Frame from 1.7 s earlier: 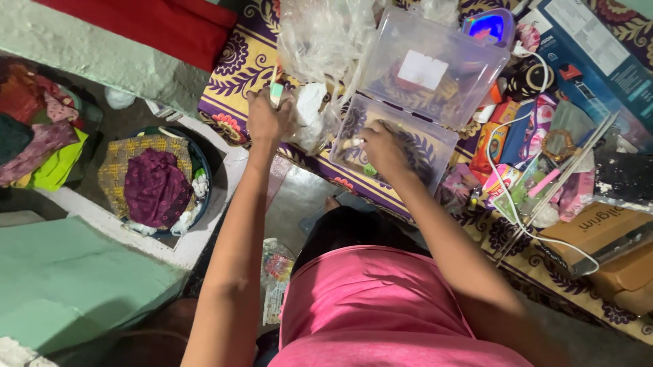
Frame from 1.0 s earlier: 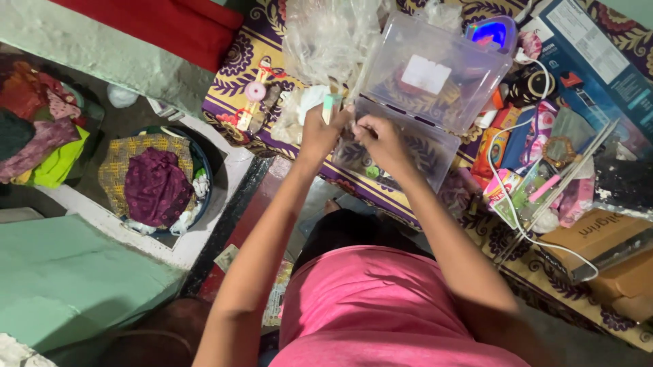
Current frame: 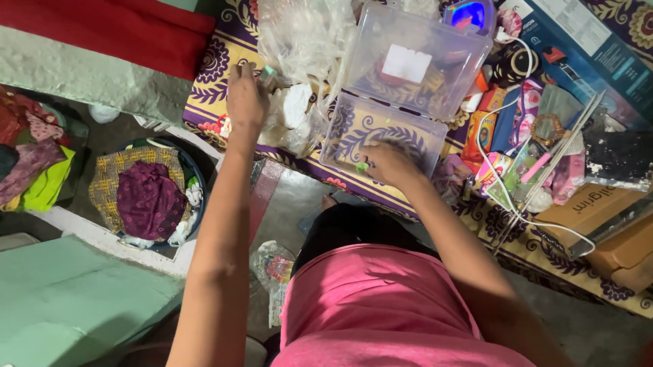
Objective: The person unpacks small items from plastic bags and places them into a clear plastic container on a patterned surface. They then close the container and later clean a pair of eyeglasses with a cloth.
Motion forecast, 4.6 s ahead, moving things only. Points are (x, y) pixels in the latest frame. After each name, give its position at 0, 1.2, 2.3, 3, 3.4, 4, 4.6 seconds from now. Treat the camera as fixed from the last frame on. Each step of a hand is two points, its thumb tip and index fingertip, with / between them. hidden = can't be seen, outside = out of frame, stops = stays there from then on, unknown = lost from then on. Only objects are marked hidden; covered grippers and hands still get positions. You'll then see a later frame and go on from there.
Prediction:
clear plastic box with hinged lid: (398, 104) (398, 104) (398, 104) (398, 104) (394, 91) (537, 209) outside
small tube with mint-green cap: (265, 77) (252, 90) stops
small lime-green item: (362, 167) hidden (292, 102) hidden hidden hidden hidden
left hand: (258, 83)/(253, 63) (344, 137)/(345, 135) (283, 94)/(299, 94) (290, 90)/(283, 79) (303, 90)/(295, 75) (449, 195)/(449, 184) outside/(636, 365)
right hand: (366, 171)/(366, 161) (382, 165)/(387, 151) (320, 102)/(314, 85) (398, 140)/(405, 128) (396, 183)/(387, 169) (477, 296)/(491, 274) outside

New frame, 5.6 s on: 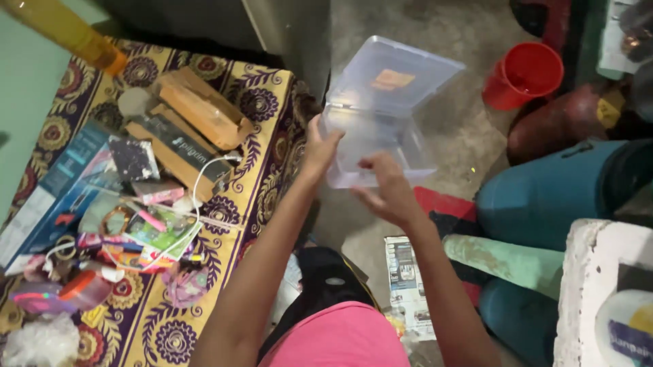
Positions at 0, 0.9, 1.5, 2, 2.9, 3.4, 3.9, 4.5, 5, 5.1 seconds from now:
clear plastic box with hinged lid: (383, 112) outside outside (118, 346) (113, 345) (115, 344) (116, 334) (109, 339) (115, 327) (122, 322)
pink cleaning cloth: (187, 286) (187, 286) (193, 259) (148, 331) (207, 318) (182, 313) (166, 330) (167, 257) (171, 290) (172, 298)
left hand: (341, 131)/(316, 113) outside outside outside outside/(175, 359) outside (186, 364)/outside outside (167, 360)/outside (172, 353)/(156, 359)
right hand: (360, 186)/(364, 163) (147, 224)/(135, 216) (186, 272)/(182, 254) (164, 340)/(141, 331) (213, 308)/(215, 307) (191, 308)/(178, 313) (178, 323)/(164, 334) (188, 276)/(184, 259) (213, 327)/(219, 316) (214, 325)/(219, 321)

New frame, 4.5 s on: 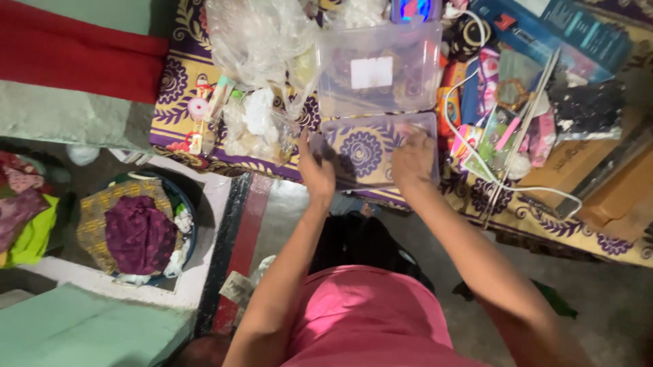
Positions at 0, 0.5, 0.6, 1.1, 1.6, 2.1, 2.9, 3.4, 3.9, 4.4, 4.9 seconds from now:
clear plastic box with hinged lid: (377, 112) (378, 108) (377, 110) (398, 112) (386, 127) (390, 118) (354, 122) (354, 139) (355, 141) (354, 139) (352, 145)
pink cleaning cloth: (410, 134) (392, 151) (388, 154) (364, 177) (393, 197) (388, 188) (330, 191) (356, 78) (333, 171) (330, 135) (375, 143)
left hand: (320, 162)/(304, 125) (324, 145)/(315, 127) (326, 146)/(319, 127) (349, 136)/(336, 111) (339, 129)/(327, 105) (356, 101)/(337, 83) (325, 150)/(275, 107) (331, 161)/(299, 102) (318, 149)/(286, 108) (307, 147)/(281, 103) (308, 152)/(279, 111)
right hand: (392, 158)/(406, 150) (337, 177)/(341, 178) (338, 178)/(337, 179) (363, 163)/(366, 156) (389, 205)/(384, 199) (386, 215)/(384, 200) (349, 193)/(335, 187) (364, 93)/(364, 88) (349, 187)/(342, 186) (342, 171)/(337, 173) (378, 159)/(375, 154)

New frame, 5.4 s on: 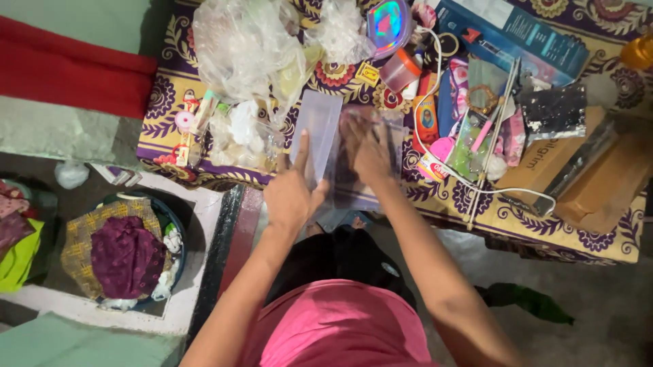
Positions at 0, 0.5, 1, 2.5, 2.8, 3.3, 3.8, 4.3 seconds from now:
clear plastic box with hinged lid: (342, 153) (346, 148) (349, 153) (343, 189) (325, 207) (313, 158) (322, 167) (351, 178)
pink cleaning cloth: (355, 122) (394, 117) (375, 177) (388, 166) (360, 131) (377, 160) (362, 126) (380, 167)
left hand: (326, 183)/(299, 129) (324, 169)/(285, 128) (327, 170)/(296, 124) (283, 165)/(275, 137) (309, 129)/(315, 127) (305, 114)/(284, 53) (318, 121)/(304, 70) (375, 146)/(370, 97)
right hand: (348, 145)/(345, 118) (375, 141)/(397, 124) (370, 191)/(382, 168) (384, 172)/(390, 136) (354, 133)/(363, 125) (370, 137)/(371, 149) (362, 130)/(370, 123) (370, 191)/(357, 176)

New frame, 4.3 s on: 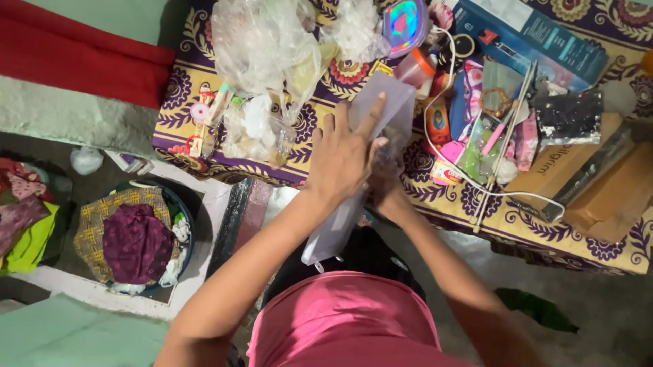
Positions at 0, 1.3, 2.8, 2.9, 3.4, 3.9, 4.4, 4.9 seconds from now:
clear plastic box with hinged lid: (359, 168) (363, 193) (358, 190) (358, 188) (352, 196) (363, 195) stops
pink cleaning cloth: (384, 163) (293, 119) (384, 142) (386, 139) (332, 156) (368, 171) (342, 143) (396, 156)
left hand: (383, 139)/(381, 91) (304, 163)/(300, 148) (307, 147)/(304, 132) (308, 149)/(305, 134) (302, 153)/(296, 135) (313, 166)/(302, 138) (307, 164)/(297, 138) (313, 165)/(297, 136)
right hand: (372, 186)/(361, 172) (316, 141)/(300, 122) (365, 157)/(375, 131) (359, 148)/(369, 123) (333, 185)/(322, 182) (382, 181)/(369, 180) (345, 161)/(328, 145) (378, 163)/(381, 161)

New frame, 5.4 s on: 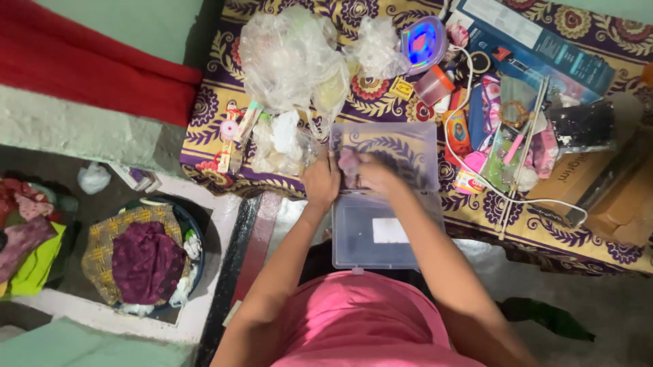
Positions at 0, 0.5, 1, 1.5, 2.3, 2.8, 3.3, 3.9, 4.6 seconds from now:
clear plastic box with hinged lid: (386, 194) (392, 173) (398, 152) (382, 155) (393, 157) (385, 149) (389, 152) (381, 145) (381, 141)
pink cleaning cloth: (350, 165) (457, 170) (355, 174) (360, 216) (355, 175) (368, 165) (350, 163) (374, 204) (398, 170)
left hand: (331, 152)/(327, 141) (321, 163)/(320, 157) (338, 186)/(359, 188) (330, 195)/(351, 197) (337, 195)/(358, 198) (334, 190)/(357, 191) (335, 187)/(357, 194) (326, 180)/(349, 183) (329, 180)/(349, 185)
right hand: (345, 163)/(340, 159) (473, 164)/(455, 150) (366, 192)/(354, 178) (374, 225)/(352, 222) (358, 190)/(339, 173) (372, 169)/(364, 161) (359, 175)/(344, 174) (401, 207)/(379, 209) (399, 168)/(400, 152)

